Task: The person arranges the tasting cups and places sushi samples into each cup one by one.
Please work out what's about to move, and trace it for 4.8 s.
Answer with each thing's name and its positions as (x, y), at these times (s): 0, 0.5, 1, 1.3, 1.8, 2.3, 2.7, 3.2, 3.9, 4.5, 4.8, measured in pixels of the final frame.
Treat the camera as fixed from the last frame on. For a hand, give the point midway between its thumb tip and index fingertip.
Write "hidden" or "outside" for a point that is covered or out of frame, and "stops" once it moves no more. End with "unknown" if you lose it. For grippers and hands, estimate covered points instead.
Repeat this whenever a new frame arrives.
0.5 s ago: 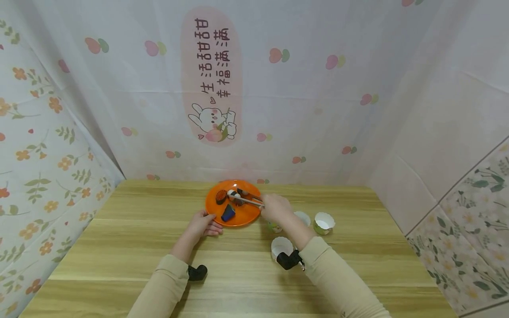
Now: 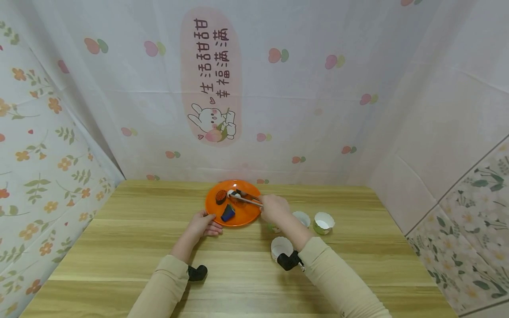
metal tongs: (249, 199) (249, 199) (251, 199) (252, 200) (256, 202) (258, 202) (261, 204) (266, 206) (277, 210) (291, 211) (300, 213)
white sushi with black seaweed band: (235, 193) (234, 193) (235, 194) (236, 195) (237, 196) (238, 195) (238, 196) (241, 197) (251, 198) (263, 197) (271, 198)
right hand: (261, 206) (262, 206) (263, 205) (264, 206) (267, 207) (271, 209) (273, 209) (279, 212) (293, 216) (307, 218) (316, 219)

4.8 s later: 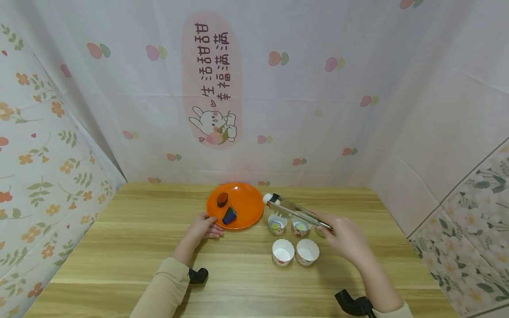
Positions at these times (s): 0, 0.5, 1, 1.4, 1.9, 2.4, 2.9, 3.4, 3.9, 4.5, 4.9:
metal tongs: (301, 215) (315, 219) (323, 222) (330, 225) (339, 229) (347, 234) (353, 235) (357, 234) (353, 235) (351, 233) (343, 229)
white sushi with black seaweed band: (272, 200) (284, 202) (291, 204) (299, 206) (307, 210) (315, 218) (322, 219) (327, 218) (326, 220) (325, 225) (325, 225)
right hand: (317, 221) (332, 227) (340, 230) (348, 233) (357, 239) (363, 245) (371, 247) (376, 247) (372, 248) (371, 247) (362, 243)

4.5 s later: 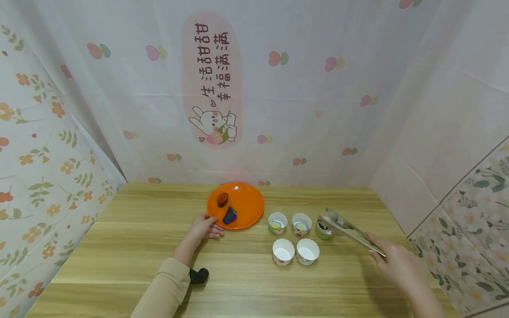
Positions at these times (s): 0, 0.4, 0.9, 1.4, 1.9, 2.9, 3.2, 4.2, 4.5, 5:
metal tongs: (352, 232) (343, 229) (322, 224) (303, 220) (293, 217) (276, 214) (268, 214) (258, 216) (254, 216) (252, 215)
right hand: (371, 246) (362, 242) (341, 235) (321, 229) (312, 224) (292, 218) (287, 218) (272, 220) (268, 219) (266, 217)

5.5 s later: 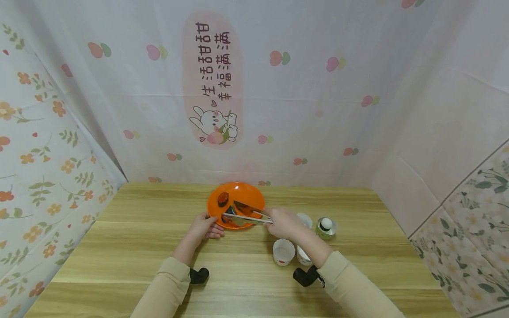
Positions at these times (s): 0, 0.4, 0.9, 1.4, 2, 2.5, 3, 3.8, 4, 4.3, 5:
metal tongs: (250, 215) (249, 215) (248, 215) (249, 216) (253, 217) (257, 216) (265, 217) (280, 220) (284, 221) (294, 224) (311, 237)
dark seaweed cone sushi with red topping: (230, 215) (231, 213) (231, 212) (231, 212) (235, 212) (238, 210) (243, 210) (255, 211) (258, 214) (265, 217) (279, 233)
right hand: (264, 218) (262, 220) (261, 221) (263, 221) (267, 221) (272, 220) (281, 221) (300, 225) (305, 227) (314, 229) (332, 242)

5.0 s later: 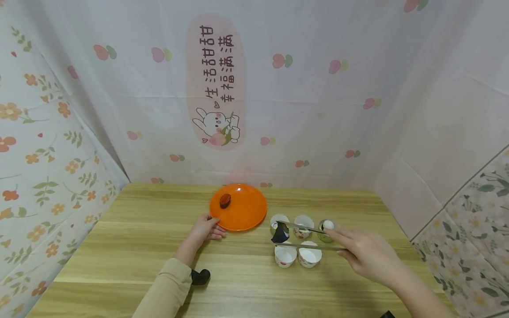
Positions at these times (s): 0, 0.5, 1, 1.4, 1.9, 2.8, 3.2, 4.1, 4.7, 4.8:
metal tongs: (313, 238) (319, 243) (317, 247) (316, 249) (315, 248) (308, 240) (295, 225) (270, 206) (264, 203) (263, 203)
dark seaweed cone sushi with red topping: (281, 234) (288, 241) (288, 246) (287, 248) (280, 250) stops
right hand: (334, 244) (338, 248) (333, 251) (333, 252) (333, 253) (324, 241) (314, 228) (289, 209) (279, 205) (278, 205)

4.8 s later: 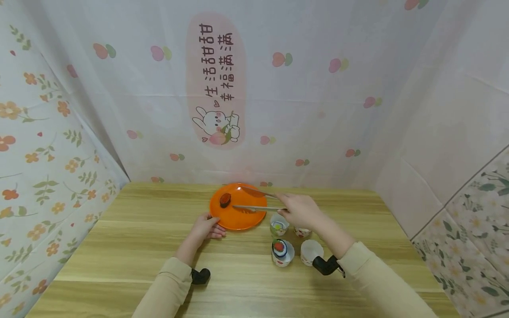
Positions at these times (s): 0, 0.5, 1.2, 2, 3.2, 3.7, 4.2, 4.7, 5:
metal tongs: (262, 202) (255, 202) (247, 201) (244, 203) (244, 202) (246, 203) (251, 204) (255, 207) (258, 207)
right hand: (277, 204) (268, 204) (260, 204) (257, 206) (256, 206) (259, 207) (264, 207) (268, 210) (271, 211)

